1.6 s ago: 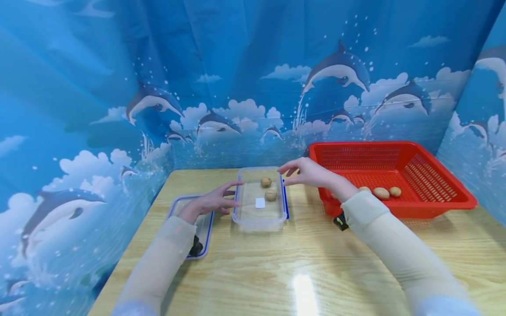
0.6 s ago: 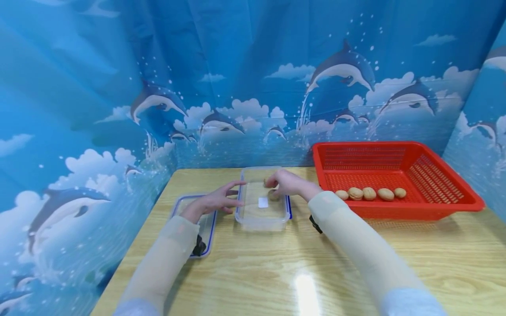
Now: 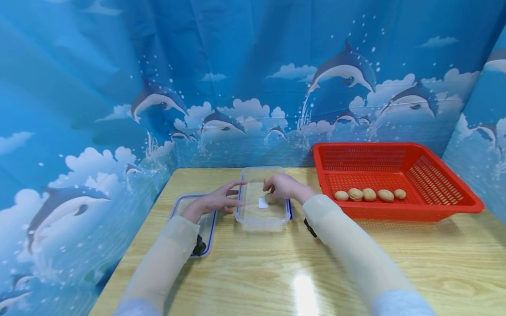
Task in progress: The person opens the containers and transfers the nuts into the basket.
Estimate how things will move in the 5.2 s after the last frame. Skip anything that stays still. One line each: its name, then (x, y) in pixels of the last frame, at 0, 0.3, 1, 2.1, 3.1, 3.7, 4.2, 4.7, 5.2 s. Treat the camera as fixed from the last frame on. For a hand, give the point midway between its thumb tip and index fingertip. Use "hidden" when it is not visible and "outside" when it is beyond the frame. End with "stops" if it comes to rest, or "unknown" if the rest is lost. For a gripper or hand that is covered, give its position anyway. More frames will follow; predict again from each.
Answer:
light brown walnut: (266, 199) (263, 200) (261, 201) (297, 163) (345, 164) (343, 174) (342, 184) stops
right hand: (265, 195) (260, 199) (258, 200) (294, 164) (342, 164) (340, 175) (338, 182) (340, 185) (344, 173)

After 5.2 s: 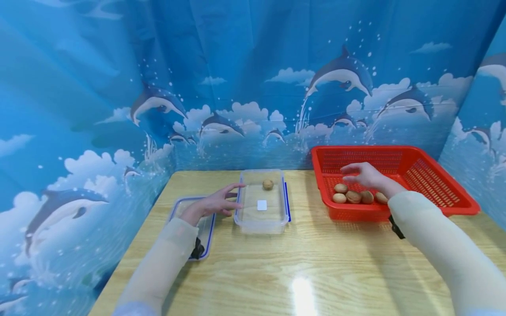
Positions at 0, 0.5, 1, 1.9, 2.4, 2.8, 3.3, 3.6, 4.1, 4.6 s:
light brown walnut: (268, 184) (268, 184) (268, 184) (268, 184) (267, 182) (267, 183) (264, 188) (258, 196) (256, 200) (257, 200)
right hand: (342, 175) (331, 161) (303, 167) (266, 184) (261, 183) (262, 183) (261, 188) (256, 195) (254, 201) (255, 203)

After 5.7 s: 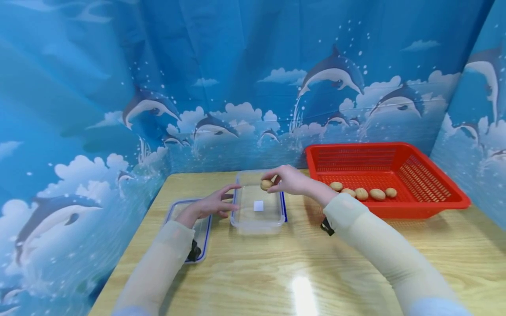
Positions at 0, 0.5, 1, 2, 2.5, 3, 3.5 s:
light brown walnut: (266, 184) (299, 170) (332, 165) (357, 177) (352, 181) stops
right hand: (264, 186) (297, 171) (330, 166) (354, 178) (350, 182) (349, 185) (351, 181)

